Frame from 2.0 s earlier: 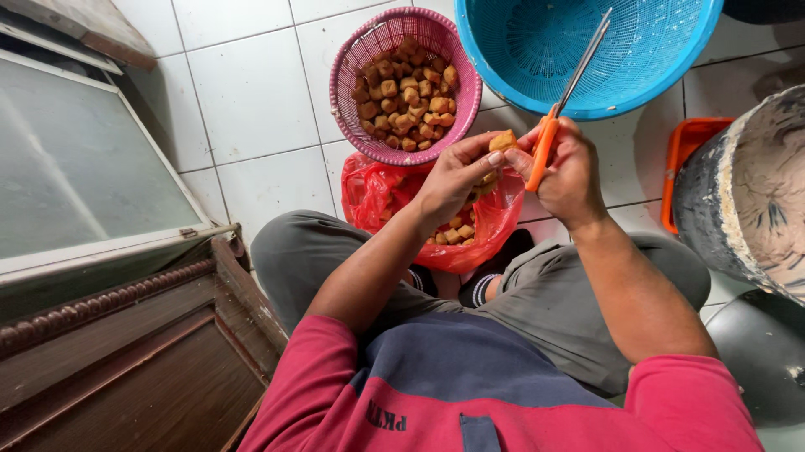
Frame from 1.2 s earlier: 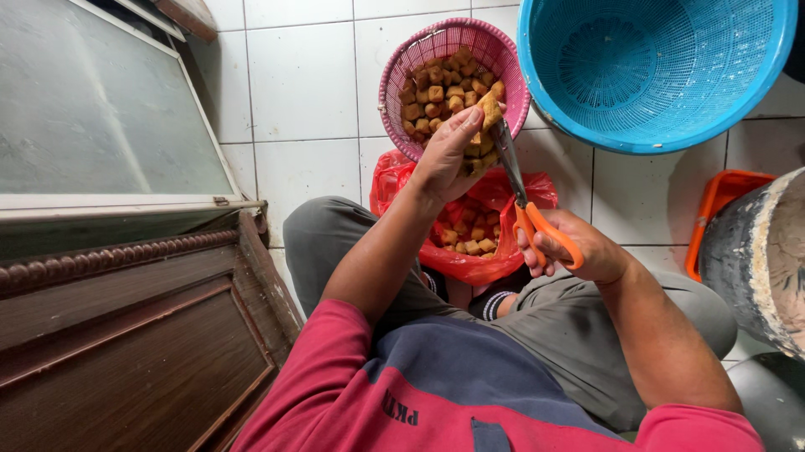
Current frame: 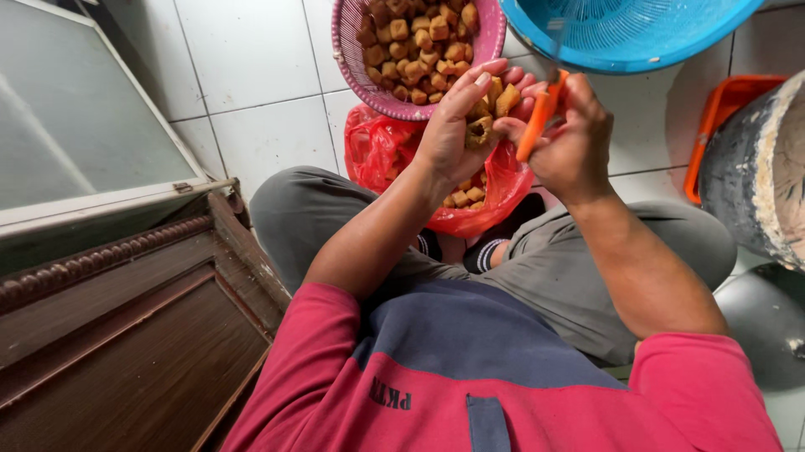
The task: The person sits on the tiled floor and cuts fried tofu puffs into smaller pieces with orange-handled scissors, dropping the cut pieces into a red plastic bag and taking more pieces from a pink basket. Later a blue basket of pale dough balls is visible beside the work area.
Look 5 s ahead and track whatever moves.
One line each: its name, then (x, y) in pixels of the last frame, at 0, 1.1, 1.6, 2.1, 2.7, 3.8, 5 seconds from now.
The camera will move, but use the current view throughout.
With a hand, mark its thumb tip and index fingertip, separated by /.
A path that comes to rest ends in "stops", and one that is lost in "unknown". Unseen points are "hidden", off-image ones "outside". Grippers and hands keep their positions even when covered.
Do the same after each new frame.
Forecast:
orange-handled scissors: (551, 88) (534, 119) (502, 148) (503, 117) (553, 73) (500, 143) (534, 87)
handful of fried tofu puffs: (491, 110) (465, 70) (450, 62) (466, 75) (463, 86) (444, 59) (421, 56)
left hand: (481, 77)/(502, 60) (456, 48)/(471, 41) (435, 36)/(454, 28) (462, 61)/(479, 49) (438, 44)/(472, 40) (428, 34)/(449, 37) (408, 22)/(422, 16)
right hand: (497, 119)/(539, 97) (536, 171)/(517, 159) (516, 179)/(507, 187) (508, 158)/(507, 163) (499, 125)/(523, 99) (510, 177)/(501, 182) (521, 130)/(517, 136)

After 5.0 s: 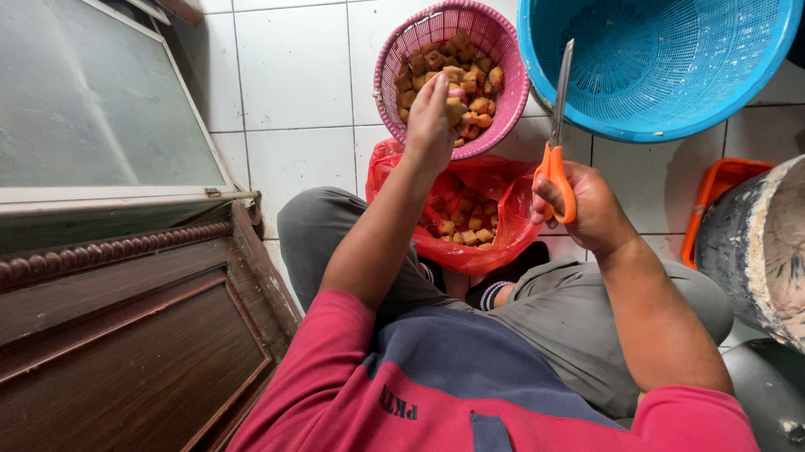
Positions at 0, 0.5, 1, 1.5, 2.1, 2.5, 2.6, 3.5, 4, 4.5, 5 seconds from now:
orange-handled scissors: (555, 147) (590, 139) (534, 181) (521, 188) (540, 156) (500, 200) (497, 199) (516, 185) (495, 159) (513, 123) (543, 170)
handful of fried tofu puffs: (453, 108) (533, 159) (482, 112) (483, 105) (451, 111) (450, 109) (448, 113) (490, 117) (445, 88) hidden hidden
left hand: (446, 79)/(458, 75) (525, 159)/(546, 131) (475, 99)/(492, 83) (473, 97)/(491, 77) (449, 75)/(454, 56) (439, 83)/(455, 59) (441, 86)/(451, 61) (483, 113)/(507, 96) (444, 83)/(451, 75) (486, 256)/(498, 215) (434, 176)/(398, 154)
right hand: (539, 183)/(535, 188) (542, 164)/(564, 161) (546, 213)/(522, 215) (533, 219)/(520, 224) (535, 190)/(527, 195) (511, 224)/(504, 234) (511, 224)/(503, 236) (525, 215)/(510, 221) (483, 187)/(482, 181) (506, 152)/(519, 135) (519, 167)/(578, 161)

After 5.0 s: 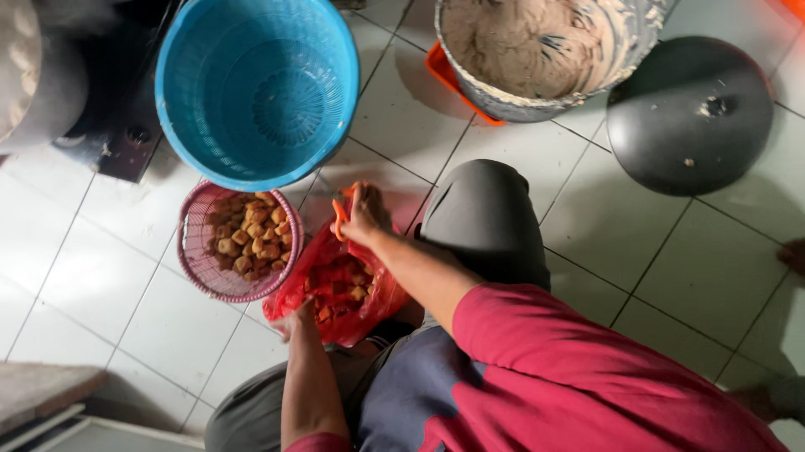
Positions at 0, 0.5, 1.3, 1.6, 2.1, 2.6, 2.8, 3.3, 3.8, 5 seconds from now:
orange-handled scissors: (338, 207) (368, 188) (324, 218) (306, 215) hidden hidden hidden (673, 271) (673, 269) (673, 260)
red plastic bag of tofu: (342, 282) (342, 268) (329, 284) (324, 264) (340, 193) (572, 104) (671, 191) (666, 247) (673, 248) (680, 245)
left hand: (310, 281)/(280, 297) (292, 278)/(292, 266) (301, 270)/(304, 256) (297, 250)/(299, 244) unknown
right hand: (326, 223)/(345, 179) (345, 199)/(377, 169) (323, 244)/(330, 239) (333, 236)/(327, 214) (333, 92)/(329, 54) (510, 126)/(515, 104) (579, 135)/(597, 123) (654, 274)/(676, 285) (646, 278)/(665, 294) (634, 272)/(657, 276)

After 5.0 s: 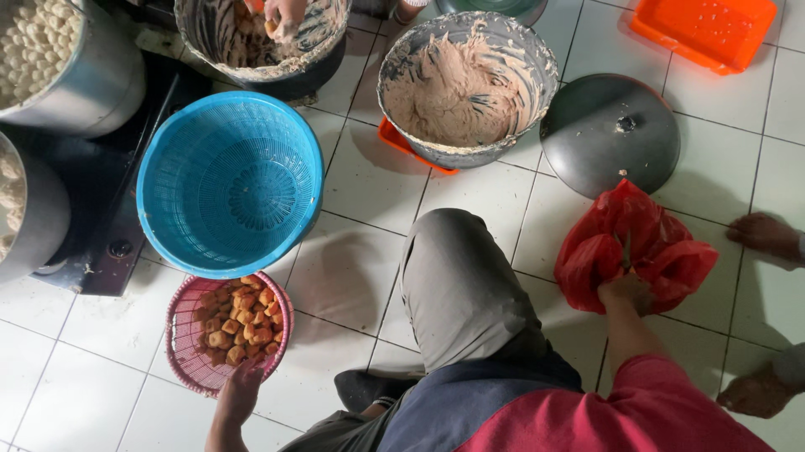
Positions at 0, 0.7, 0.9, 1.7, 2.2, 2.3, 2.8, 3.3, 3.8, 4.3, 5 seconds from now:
orange-handled scissors: (626, 266) (622, 273) (620, 272) (615, 267) (629, 272) (632, 273) hidden hidden hidden (356, 253) (340, 263)
red plastic bag of tofu: (631, 251) (619, 251) (619, 251) (623, 254) (620, 257) (630, 256) (515, 271) (248, 304) (282, 337) (306, 343) (305, 339)
left hand: (267, 360)/(259, 347) (267, 361)/(257, 350) (266, 363)/(256, 351) (275, 361)/(268, 348) (281, 362)/(272, 352) (283, 358)/(275, 347) (280, 351)/(271, 340) (263, 358)/(249, 346) (332, 342)/(281, 311) (261, 374)/(269, 368) (298, 323)/(295, 318)
right hand: (601, 284)/(623, 284) (532, 194)/(527, 207) (512, 174)/(507, 188) (586, 270)/(645, 267) (625, 225)/(693, 228) (635, 215)/(707, 209) unknown

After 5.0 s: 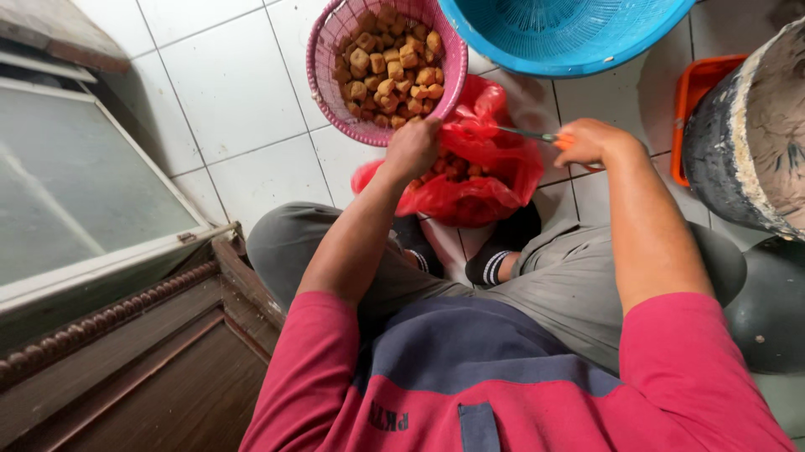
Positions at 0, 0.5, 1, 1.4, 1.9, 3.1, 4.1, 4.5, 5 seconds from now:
red plastic bag of tofu: (459, 163) (461, 171) (461, 197) (456, 182) (448, 152) (435, 172) (444, 166) stops
left hand: (439, 131)/(440, 123) (434, 111)/(435, 127) (441, 106)/(421, 91) (464, 124)/(463, 119) (432, 48)/(438, 44) (436, 143)/(433, 108) (484, 227)/(488, 214) (481, 220)/(483, 216) (460, 179)/(452, 158)
right hand: (548, 171)/(559, 159) (555, 112)/(569, 109) (501, 135)/(476, 121) (500, 102)/(502, 88) (443, 217)/(442, 197) (462, 133)/(447, 105) (469, 189)/(476, 167) (560, 150)/(586, 133) (544, 157)/(568, 136)

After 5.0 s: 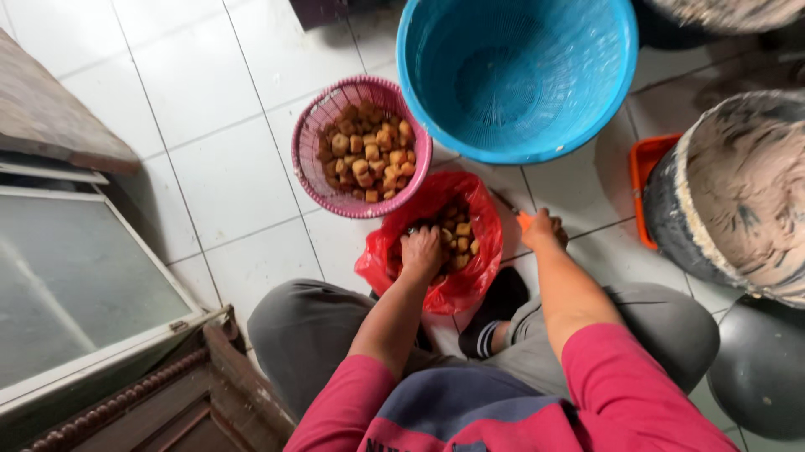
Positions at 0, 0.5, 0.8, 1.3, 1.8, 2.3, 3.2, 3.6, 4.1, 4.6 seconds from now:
orange-handled scissors: (521, 217) (537, 211) (516, 170) (484, 184) (467, 189) (435, 233) (439, 217) (502, 168) (502, 168) (475, 173)
fried tofu puff: hidden hidden hidden (414, 153) (394, 141) (391, 150) (418, 164) hidden hidden hidden
handful of fried tofu puffs: hidden hidden hidden hidden hidden hidden hidden hidden (436, 223) (461, 196)
left hand: (446, 252)/(437, 233) (445, 236)/(443, 235) (462, 216)/(451, 217) (414, 157)/(417, 144) (386, 145)/(394, 138) (378, 149)/(392, 146) (407, 167)/(422, 161) (427, 218)/(417, 218) (447, 220)/(441, 219) (458, 203)/(463, 183)
right hand: (523, 228)/(542, 208) (558, 208)/(549, 190) (524, 177)/(522, 145) (479, 196)/(484, 177) (477, 223)/(468, 210) (483, 256)/(460, 262) (463, 239)/(464, 247) (504, 199)/(506, 176) (500, 198)/(496, 180) (457, 202)/(468, 183)

